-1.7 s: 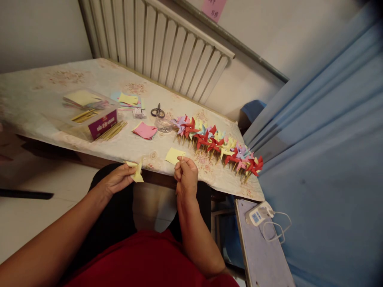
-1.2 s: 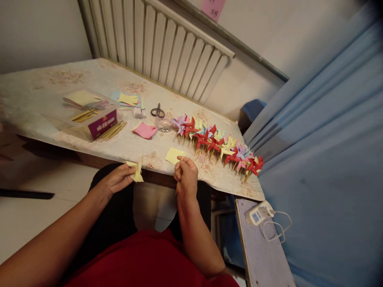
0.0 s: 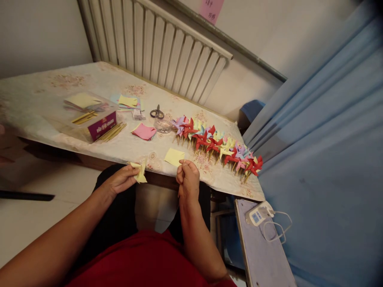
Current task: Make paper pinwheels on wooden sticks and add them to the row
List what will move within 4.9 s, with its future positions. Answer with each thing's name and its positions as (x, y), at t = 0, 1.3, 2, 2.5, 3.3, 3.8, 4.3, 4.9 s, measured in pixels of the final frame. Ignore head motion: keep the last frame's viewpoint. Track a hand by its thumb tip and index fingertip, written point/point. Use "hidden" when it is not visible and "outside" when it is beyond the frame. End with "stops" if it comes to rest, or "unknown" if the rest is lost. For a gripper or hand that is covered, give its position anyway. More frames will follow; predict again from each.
yellow paper pinwheel: (140, 171) (139, 172) (139, 171) (139, 171) (139, 171) (140, 171) (144, 172) (148, 170)
left hand: (142, 172)/(143, 167) (140, 172)/(141, 167) (141, 172)/(142, 168) (140, 172)/(141, 168) (141, 172)/(141, 167) (143, 172)/(143, 168) (145, 173)/(147, 168) (151, 170)/(152, 167)
right hand: (183, 163)/(181, 162) (176, 163)/(175, 162) (177, 164)/(175, 163) (178, 164)/(176, 163) (180, 164)/(178, 164) (181, 167)/(179, 162) (186, 170)/(185, 163) (184, 168)/(184, 161)

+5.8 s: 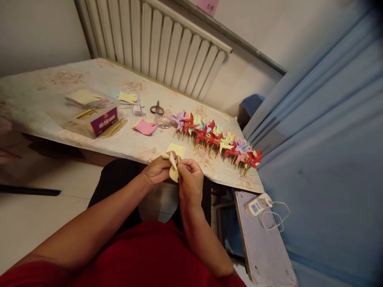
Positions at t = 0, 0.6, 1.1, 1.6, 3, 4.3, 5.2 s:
right hand: (178, 163)/(180, 164) (176, 163)/(177, 165) (176, 163)/(178, 165) (176, 163)/(177, 165) (173, 166)/(174, 166) (180, 180)/(179, 181) (174, 185)/(174, 187)

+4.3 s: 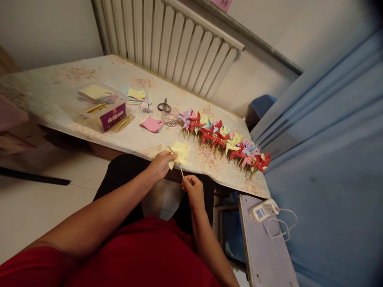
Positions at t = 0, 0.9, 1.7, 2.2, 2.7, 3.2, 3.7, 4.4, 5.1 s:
yellow paper pinwheel: (178, 156) (175, 160) (173, 161) (173, 161) (173, 161) (173, 161) (174, 161) (173, 159) (170, 140)
wooden handle stick: (182, 173) (178, 176) (175, 177) (175, 177) (175, 178) (174, 177) (175, 178) (174, 175) (168, 154)
left hand: (182, 156)/(179, 154) (178, 160)/(174, 159) (178, 161)/(175, 160) (177, 161)/(174, 159) (177, 161)/(174, 160) (178, 161)/(175, 159) (177, 162)/(176, 160) (177, 160)/(176, 157) (172, 139)/(169, 139)
right hand: (184, 179)/(182, 180) (177, 184)/(178, 186) (174, 185)/(175, 187) (173, 186)/(174, 187) (173, 186)/(174, 187) (173, 186)/(174, 187) (173, 186)/(174, 187) (172, 183)/(173, 185) (175, 179)/(176, 182)

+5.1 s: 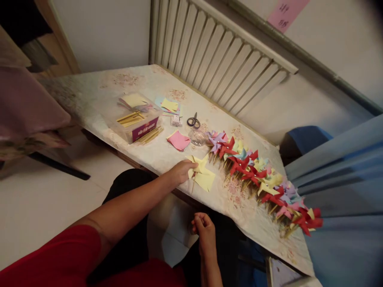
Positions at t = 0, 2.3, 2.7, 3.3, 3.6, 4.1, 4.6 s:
wooden handle stick: (194, 183) hidden (191, 173) stops
long thin wooden stick: hidden (165, 124) (224, 156) (228, 161) (224, 158) (214, 162) (214, 161)
right hand: (195, 215)/(194, 216) (174, 132)/(171, 130) (225, 157)/(229, 156) (246, 160)/(239, 163) (240, 152)/(233, 158) (226, 152)/(221, 159) (228, 152)/(223, 159)

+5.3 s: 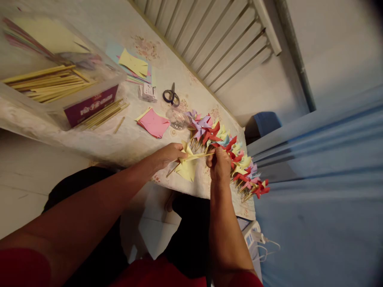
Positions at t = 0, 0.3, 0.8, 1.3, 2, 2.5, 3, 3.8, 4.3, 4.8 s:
long thin wooden stick: (201, 155) (201, 156) (201, 156) (203, 155) (209, 156) (202, 164) (191, 162) (192, 161) (198, 162) (189, 178)
left hand: (188, 158)/(187, 156) (188, 157)/(186, 156) (187, 158)/(186, 156) (187, 157)/(184, 155) (186, 157)/(185, 154) (185, 152)/(181, 150) stops
right hand: (220, 145)/(212, 153) (220, 145)/(212, 152) (219, 145)/(211, 153) (221, 146)/(212, 153) (226, 148)/(217, 155) (220, 167)/(214, 168) (203, 164)/(198, 164) (205, 164)/(201, 164) (213, 164)/(209, 165) (194, 172)/(190, 178)

